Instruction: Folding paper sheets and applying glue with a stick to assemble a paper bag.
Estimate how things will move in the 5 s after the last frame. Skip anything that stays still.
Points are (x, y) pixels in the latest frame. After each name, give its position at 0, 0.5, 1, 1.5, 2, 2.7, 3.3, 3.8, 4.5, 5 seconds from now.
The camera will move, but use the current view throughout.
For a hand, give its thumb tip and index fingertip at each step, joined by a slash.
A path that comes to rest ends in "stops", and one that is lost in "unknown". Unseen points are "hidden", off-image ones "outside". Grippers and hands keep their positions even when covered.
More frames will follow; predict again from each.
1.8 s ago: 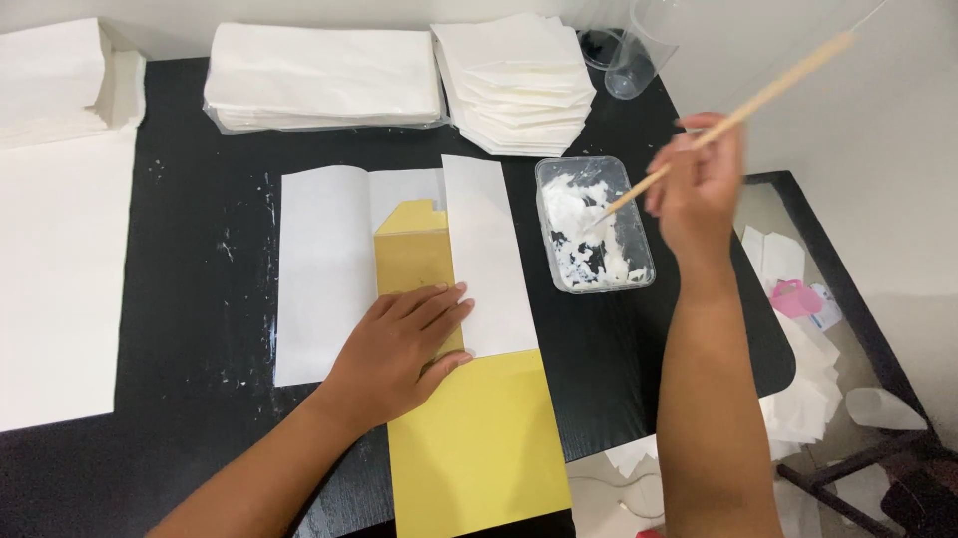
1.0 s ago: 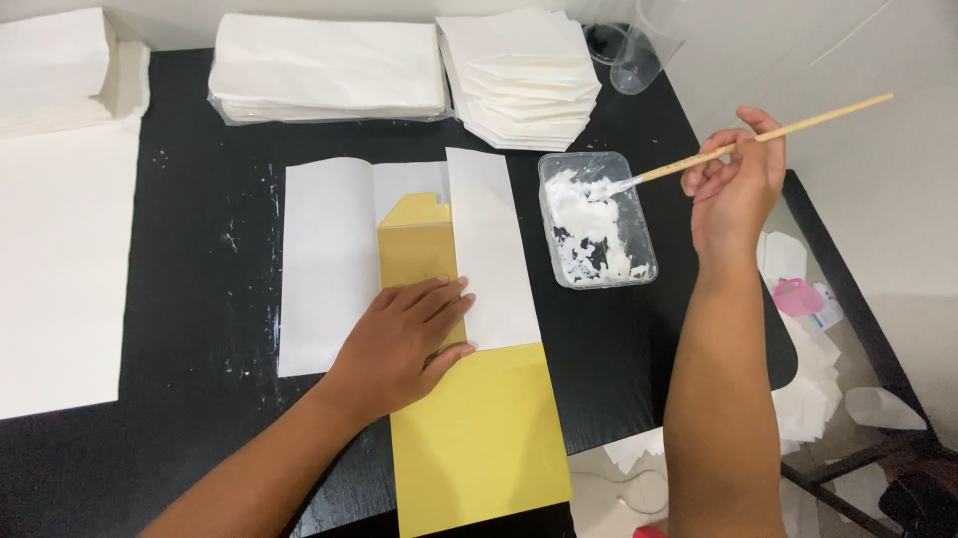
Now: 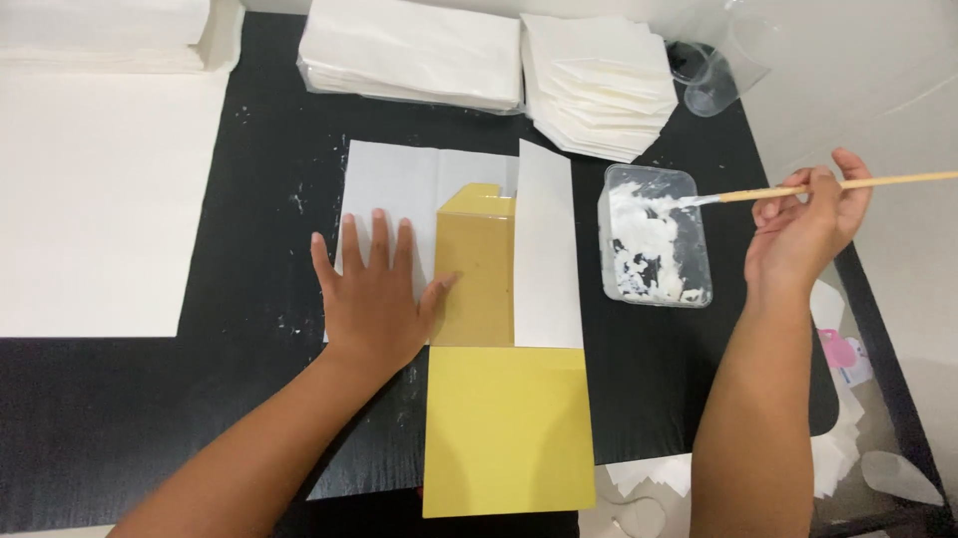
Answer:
wooden glue brush: (816, 188) (787, 185) (795, 189) (808, 197) (760, 178) (460, 211) (456, 249) (456, 251) (448, 270) (443, 269)
left hand: (450, 279)/(403, 220) (524, 360)/(522, 292) (512, 351)/(506, 290) (511, 352)/(507, 290) (510, 307)/(491, 292) (491, 308)/(470, 249) (483, 295)/(455, 242) (492, 303)/(466, 242) (376, 305)/(384, 279) (378, 298)/(382, 286)
right hand: (814, 177)/(836, 157) (783, 185)/(801, 153) (785, 189)/(803, 155) (810, 190)/(824, 173) (788, 163)/(807, 148) (388, 223)/(402, 203) (376, 267)/(380, 239) (377, 269)/(378, 241) (372, 276)/(374, 251) (375, 275)/(375, 249)

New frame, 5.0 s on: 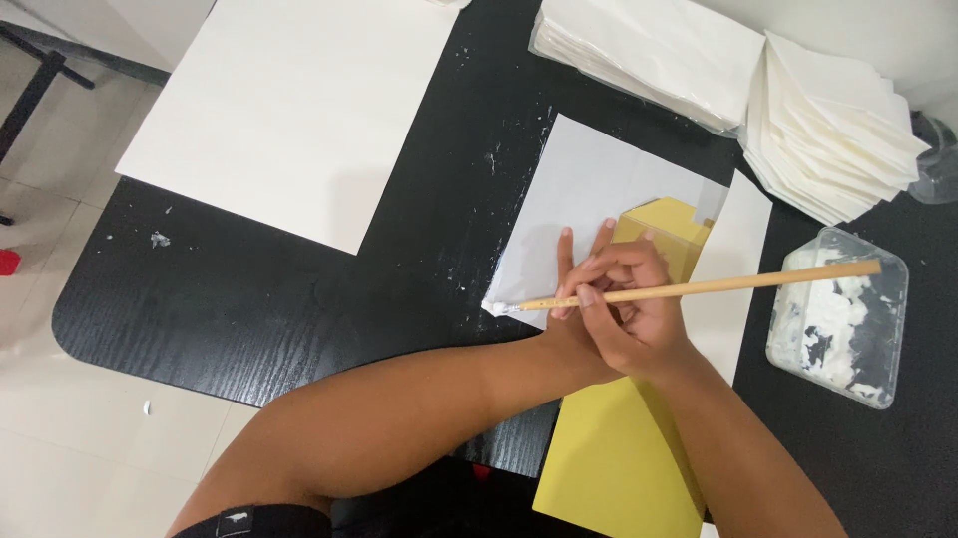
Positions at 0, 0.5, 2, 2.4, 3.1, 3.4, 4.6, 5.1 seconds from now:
wooden glue brush: (683, 288) (712, 263) (710, 258) (703, 260) (739, 182) (678, 75) (676, 113) (704, 100)
left hand: (586, 290)/(587, 277) (655, 282)/(649, 252) (655, 325)/(644, 263) (659, 332)/(647, 264) (672, 332)/(660, 266) (669, 331)/(656, 262) (661, 332)/(652, 273) (669, 330)/(658, 267)
right hand: (598, 268)/(611, 243) (609, 262)/(622, 235) (612, 241)/(622, 218) (608, 245)/(619, 225) (644, 187)/(650, 188) (603, 102)/(614, 112) (575, 155)/(581, 150) (616, 136)/(617, 111)

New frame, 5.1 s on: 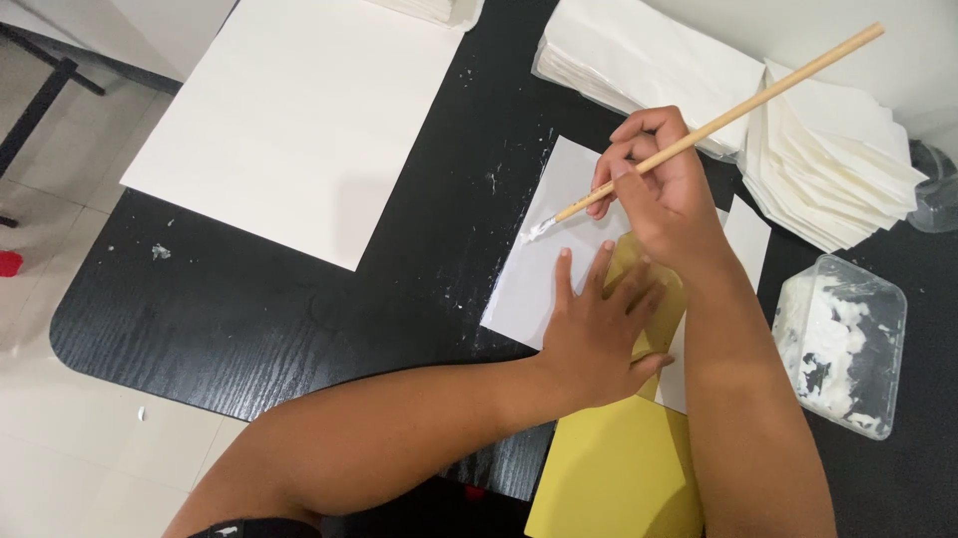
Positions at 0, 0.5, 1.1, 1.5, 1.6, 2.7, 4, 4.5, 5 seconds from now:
wooden glue brush: (704, 131) (727, 130) (717, 126) (715, 140) (706, 135) (739, 129) (734, 120) (734, 122) (777, 118)
right hand: (617, 163)/(618, 139) (633, 142)/(633, 129) (630, 145)/(628, 132) (628, 145)/(628, 134) (618, 155)/(615, 144) (654, 129)/(656, 117) (651, 132)/(681, 107) (651, 127)/(678, 111) (694, 105)/(722, 95)

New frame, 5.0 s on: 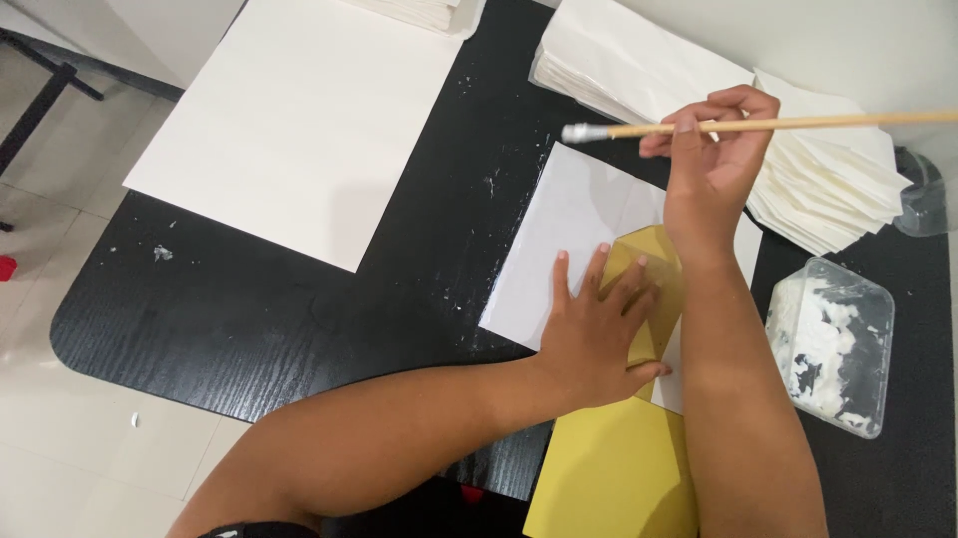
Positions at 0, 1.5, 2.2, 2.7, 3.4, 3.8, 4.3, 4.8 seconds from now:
wooden glue brush: (763, 124) (729, 132) (725, 135) (726, 138) (717, 155) (703, 144) outside outside
right hand: (683, 112)/(710, 102) (659, 143)/(682, 120) (658, 147)/(675, 120) (653, 135)/(672, 122) (631, 170)/(652, 133) (617, 184)/(628, 140) outside (937, 326)/outside

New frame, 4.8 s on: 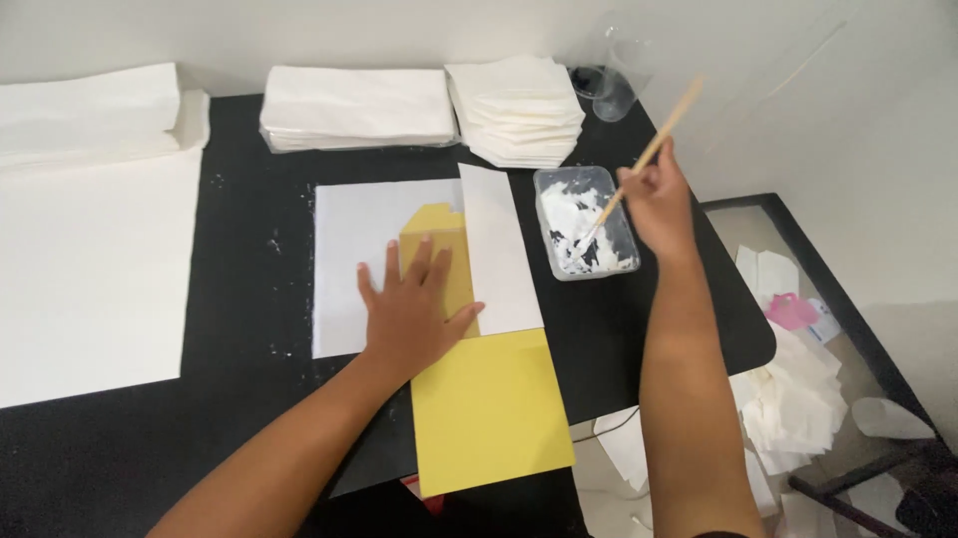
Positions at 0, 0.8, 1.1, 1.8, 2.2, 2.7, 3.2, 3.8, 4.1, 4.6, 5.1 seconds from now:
wooden glue brush: (641, 164) (592, 171) stops
white paper sheet for the bag: (419, 260) (425, 259) (427, 258) (428, 260) (426, 259) (425, 258) (427, 263) (424, 257) (426, 258) (436, 259) (458, 256)
left hand: (473, 309)/(446, 251) (472, 311)/(444, 253) (471, 305)/(442, 253) (393, 206)/(372, 189) (369, 199)/(352, 183) (347, 233)/(304, 194) (349, 279)/(305, 219) (346, 260)/(311, 203) (371, 262)/(309, 217) (382, 322)/(297, 282) (423, 296)/(379, 253)
right hand: (627, 172)/(658, 140) (474, 226)/(468, 191) (443, 219)/(451, 188) (446, 217)/(452, 187) (449, 218)/(452, 185) (448, 213)/(452, 188) (453, 207)/(455, 183) (453, 208)/(456, 183) (453, 208)/(456, 183) (471, 200)/(459, 178) (509, 190)/(480, 165)

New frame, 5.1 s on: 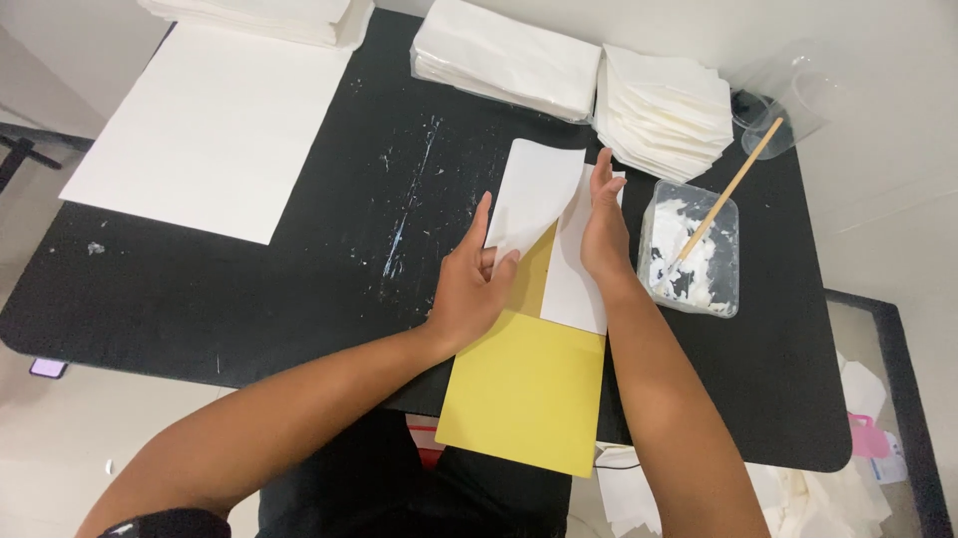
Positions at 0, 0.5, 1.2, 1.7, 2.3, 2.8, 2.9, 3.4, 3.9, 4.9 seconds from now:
white paper sheet for the bag: (546, 236) (548, 237) (550, 235) (552, 234) (555, 234) (556, 229) (555, 230) (528, 230) (518, 226) (517, 227)
yellow cardboard template: (534, 320) (534, 320) (534, 320) (534, 320) (534, 320) (537, 319) (537, 321) (518, 322) (504, 312) (506, 316)
left hand: (503, 259)/(477, 203) (516, 270)/(499, 204) (549, 331)/(559, 277) (553, 335)/(564, 285) (581, 206)/(584, 175) (547, 350)/(551, 279) (537, 383)/(536, 306) (515, 303)/(516, 240) (537, 205)/(536, 166) (524, 263)/(539, 217)
right hand: (629, 187)/(605, 154) (625, 183)/(606, 154) (620, 182)/(606, 154) (616, 180)/(609, 148) (611, 186)/(617, 138) (594, 181)/(611, 147) (580, 186)/(595, 161) (555, 191)/(567, 160) (548, 196)/(553, 172) (554, 203)/(551, 168)

